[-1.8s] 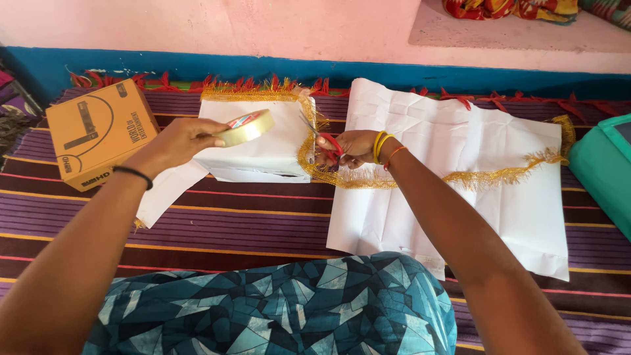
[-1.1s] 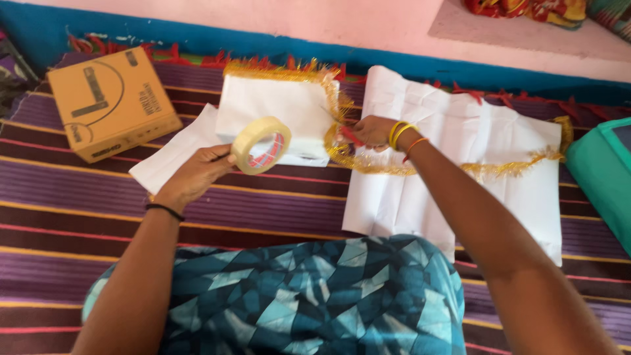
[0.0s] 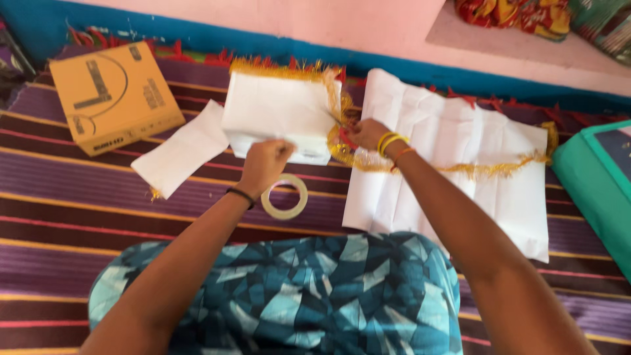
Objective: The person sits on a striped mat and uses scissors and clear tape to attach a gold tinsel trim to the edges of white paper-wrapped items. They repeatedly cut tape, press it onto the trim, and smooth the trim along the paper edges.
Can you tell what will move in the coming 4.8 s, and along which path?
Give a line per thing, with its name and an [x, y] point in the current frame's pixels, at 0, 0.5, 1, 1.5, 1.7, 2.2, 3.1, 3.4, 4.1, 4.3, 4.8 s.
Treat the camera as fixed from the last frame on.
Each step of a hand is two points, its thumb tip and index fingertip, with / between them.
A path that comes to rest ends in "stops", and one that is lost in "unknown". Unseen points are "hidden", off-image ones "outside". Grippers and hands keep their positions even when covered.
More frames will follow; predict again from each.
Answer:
red-handled scissors: [342, 122] [346, 127] [339, 147] [332, 187] [326, 193] stops
left hand: [296, 154]/[294, 154] [340, 98]/[323, 102] [340, 93]/[324, 99] [343, 84]/[332, 98] [339, 87]/[337, 92] [337, 96]/[338, 90] [340, 95]/[336, 92] [338, 96]/[334, 93] [334, 100]/[334, 83] [336, 101]/[330, 77] [336, 103]/[338, 93]
right hand: [343, 136]/[355, 138] [338, 144]/[363, 146] [329, 163]/[352, 139] [339, 200]/[346, 178] [334, 201]/[335, 200] [352, 98]/[353, 97] [346, 83]/[351, 79] [346, 84]/[351, 80] [345, 83]/[350, 82] [345, 84]/[350, 83] [347, 81]/[353, 77]

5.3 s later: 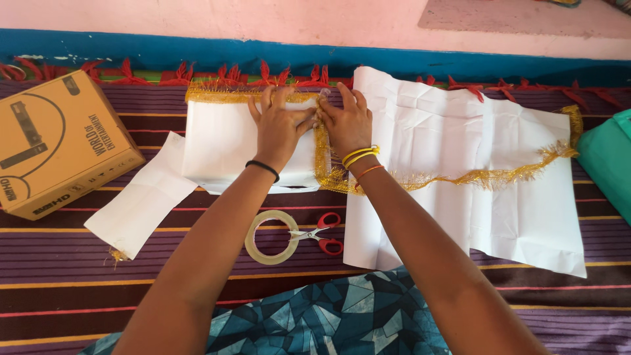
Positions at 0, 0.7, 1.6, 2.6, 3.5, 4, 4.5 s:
left hand: [313, 124]/[314, 115] [314, 125]/[310, 98] [316, 123]/[313, 102] stops
right hand: [321, 114]/[321, 101] [319, 115]/[326, 89] [319, 113]/[333, 94] [333, 85]/[337, 92] [330, 82]/[330, 86] [316, 95]/[319, 94] [328, 101]/[320, 100]

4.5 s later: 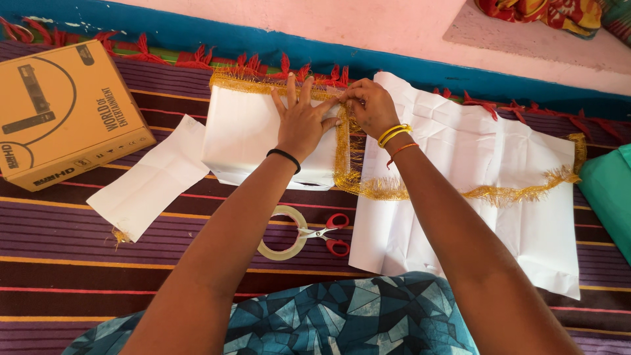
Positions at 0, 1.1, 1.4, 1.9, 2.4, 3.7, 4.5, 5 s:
right hand: [352, 102]/[344, 100] [355, 120]/[339, 109] [353, 90]/[354, 90] [350, 116]/[338, 105] [354, 117]/[339, 99] [352, 93]/[347, 98] [344, 104]/[353, 93] [357, 113]/[342, 103]

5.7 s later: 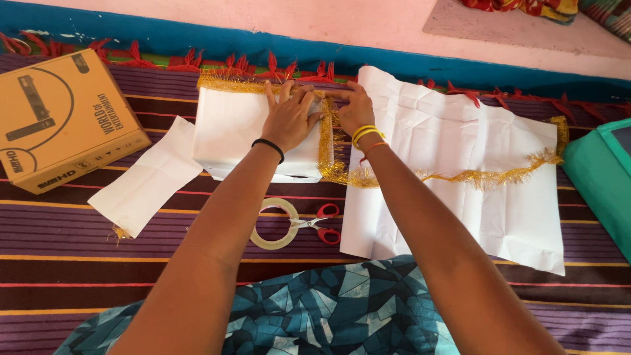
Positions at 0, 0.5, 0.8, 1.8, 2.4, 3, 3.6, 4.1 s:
white paper-wrapped box: [258, 132] [258, 132] [258, 132] [258, 132] [258, 132] [271, 132] [288, 124] [277, 130]
gold tinsel trim: [342, 177] [342, 176] [341, 176] [343, 182] [368, 273] [294, 268] stops
left hand: [321, 116]/[314, 97] [323, 112]/[313, 87] [322, 112]/[311, 85] [311, 109]/[308, 75] [229, 137]/[191, 113] [216, 158]/[201, 148] [237, 131]/[209, 111] [226, 153]/[222, 164]
right hand: [346, 108]/[327, 93] [336, 104]/[335, 92] [337, 105]/[335, 88] [345, 132]/[327, 113] [333, 168]/[320, 152] [324, 173]/[327, 162] [303, 139]/[336, 131] [306, 136]/[306, 117]

